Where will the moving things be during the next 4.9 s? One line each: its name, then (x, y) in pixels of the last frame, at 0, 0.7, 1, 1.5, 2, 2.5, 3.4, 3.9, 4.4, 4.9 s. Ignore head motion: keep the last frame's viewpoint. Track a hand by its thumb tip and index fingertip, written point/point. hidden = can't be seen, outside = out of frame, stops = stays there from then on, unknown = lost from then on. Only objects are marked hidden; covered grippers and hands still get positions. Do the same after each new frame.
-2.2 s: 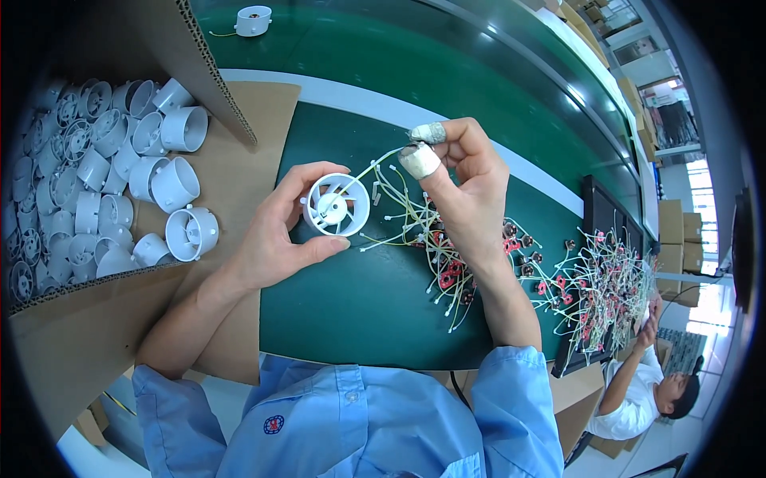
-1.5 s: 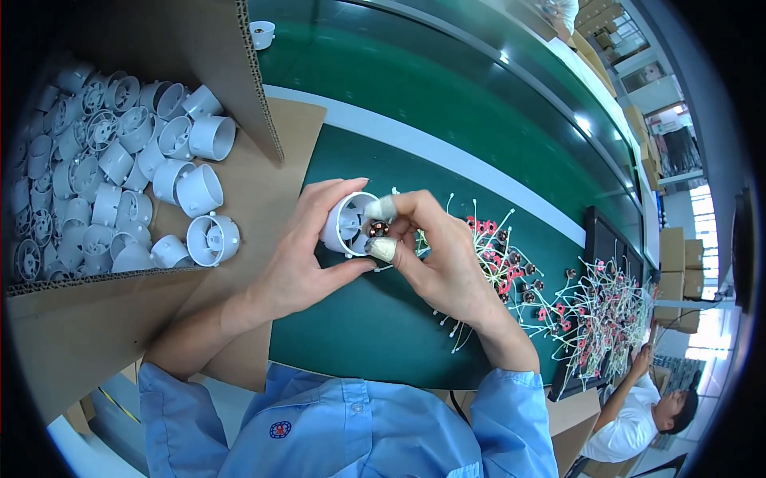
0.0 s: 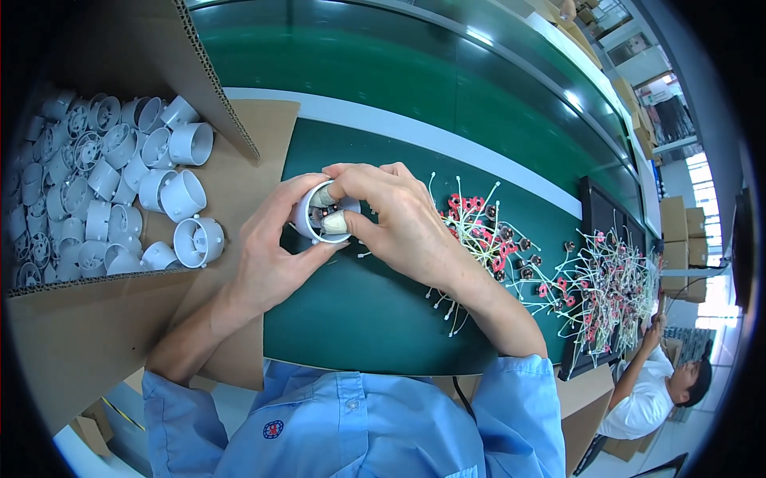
white plastic fan housing: (326, 213) (425, 82) (452, 91) stops
white plastic fan housing: (199, 241) (198, 231) (199, 215) (229, 206) (279, 206) (324, 203) (324, 208) (311, 196) (304, 209) (308, 202)
small motor stator with wire: (323, 215) (435, 78) (457, 87) stops
small motor stator with wire: hidden hidden hidden (456, 198) (528, 180) (516, 221) (451, 166) (448, 157) (418, 164) (408, 157)
left hand: (339, 241)/(326, 180) (226, 252)/(220, 206) (237, 244)/(246, 217) (236, 227)/(249, 189) (282, 235)/(275, 170) (335, 231)/(332, 173) (337, 243)/(332, 177) (338, 238)/(313, 161) (340, 239)/(299, 161) (315, 240)/(300, 153)
right hand: (350, 218)/(339, 200) (439, 84)/(441, 77) (475, 112)/(477, 97) (458, 205)/(452, 188) (521, 194)/(520, 173) (517, 226)/(518, 200) (464, 190)/(441, 136) (453, 181)/(441, 128) (425, 186)/(411, 137) (398, 177)/(404, 134)

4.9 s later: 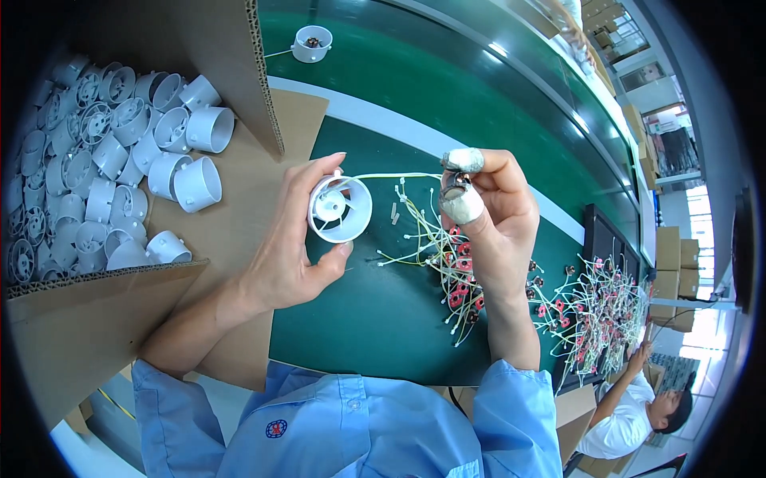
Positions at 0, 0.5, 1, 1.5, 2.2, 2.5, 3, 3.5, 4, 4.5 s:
white plastic fan housing: (339, 209) (325, 207) (354, 232) (354, 229) (354, 230) (352, 224) (428, 112) (469, 116) stops
white plastic fan housing: (209, 129) (209, 129) (209, 129) (209, 129) (209, 129) (209, 129) (209, 129) (224, 145) (362, 223) (363, 226)
small motor stator with wire: (456, 183) (423, 236) (381, 229) (366, 231) (368, 232) (360, 227) (456, 115) (464, 119) stops
small motor stator with wire: hidden hidden hidden hidden hidden hidden hidden (445, 219) (457, 215) (503, 181)
left hand: (339, 247)/(336, 157) (354, 239)/(317, 164) (355, 260)/(357, 186) (351, 250)/(367, 186) (360, 257)/(366, 194) (358, 249)/(364, 189) (274, 179)/(251, 118) (224, 160)/(219, 109) (350, 247)/(370, 199) (364, 252)/(369, 195)
right hand: (444, 201)/(451, 157) (409, 254)/(421, 211) (394, 245)/(388, 217) (372, 244)/(364, 221) (379, 235)/(373, 216) (366, 232)/(365, 214) (443, 120)/(441, 107) (454, 211)/(447, 191) (457, 219)/(452, 207) (504, 181)/(490, 177)

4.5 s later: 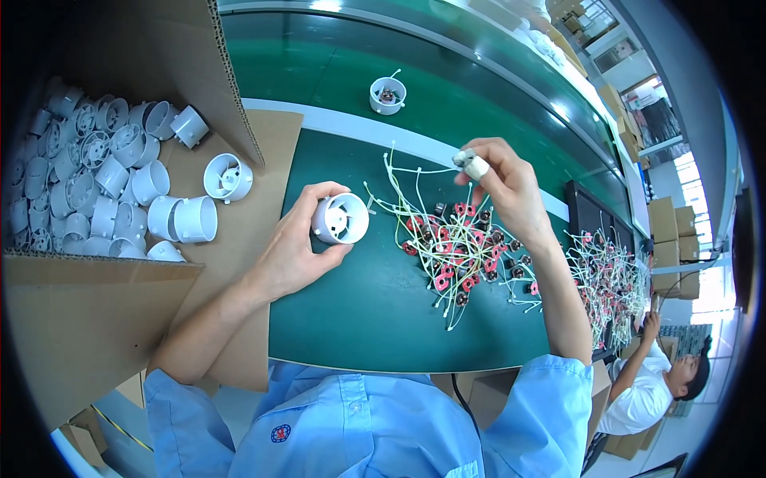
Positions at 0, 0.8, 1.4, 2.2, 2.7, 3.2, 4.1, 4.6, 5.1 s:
white plastic fan housing: (341, 219) (334, 216) (342, 229) (339, 223) (334, 223) (333, 224) (437, 121) (417, 112) (417, 112)
white plastic fan housing: (227, 178) (227, 178) (227, 178) (227, 178) (227, 178) (227, 178) (234, 173) (348, 226) (338, 240)
small motor stator with wire: (467, 161) (497, 164) (406, 159) (405, 155) (354, 232) (342, 233) (443, 116) (418, 110) (418, 110)
small motor stator with wire: hidden hidden hidden hidden hidden hidden hidden (465, 211) (550, 195)
left hand: (346, 244)/(344, 190) (346, 253)/(348, 193) (349, 272)/(356, 207) (348, 264)/(344, 200) (346, 260)/(345, 191) (347, 257)/(343, 196) (243, 212)/(225, 182) (345, 256)/(341, 218) (347, 272)/(347, 213)
right hand: (467, 161)/(456, 161) (518, 176)/(481, 133) (407, 166)/(388, 141) (398, 161)/(396, 132) (374, 244)/(357, 218) (369, 237)/(352, 217) (451, 122)/(453, 116) (469, 221)/(469, 207) (544, 205)/(536, 186)

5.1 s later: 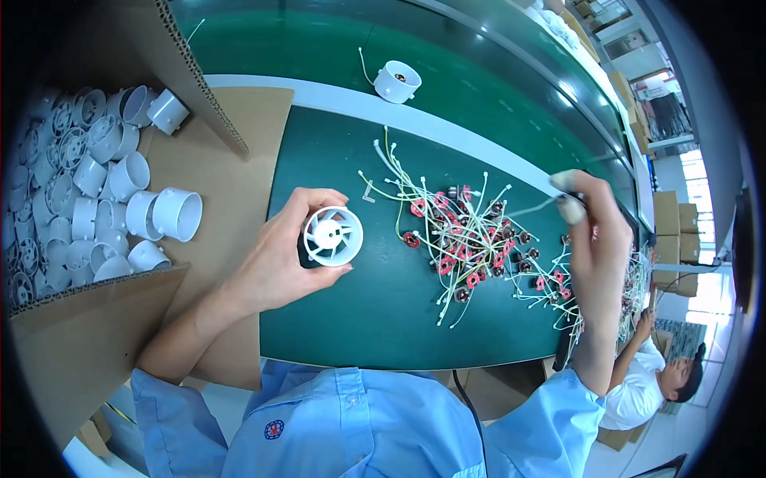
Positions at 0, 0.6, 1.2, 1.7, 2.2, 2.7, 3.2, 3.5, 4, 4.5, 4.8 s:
white plastic fan housing: (333, 235) (323, 225) (317, 215) (317, 219) (325, 229) (331, 246) (328, 226) (331, 233) (318, 227) (319, 227) (323, 209)
small motor stator with wire: (572, 197) (460, 212) (416, 261) (397, 257) (345, 278) (375, 201) (351, 214) (336, 232) (323, 226) (325, 224) (324, 208)
left hand: (343, 268)/(343, 203) (331, 263)/(331, 186) (327, 245)/(318, 171) (329, 247)/(318, 182) (324, 256)/(332, 188) (334, 279)/(338, 214) (329, 254)/(332, 181) (332, 258)/(334, 187) (330, 255)/(321, 190) (329, 256)/(325, 191) (328, 250)/(320, 171)
right hand: (565, 207)/(558, 186) (462, 240)/(463, 199) (428, 265)/(421, 241) (425, 264)/(405, 250) (392, 298)/(360, 285) (399, 216)/(380, 199) (371, 249)/(348, 210) (367, 242)/(347, 213) (360, 231)/(343, 211) (346, 232)/(333, 216) (341, 216)/(327, 195)

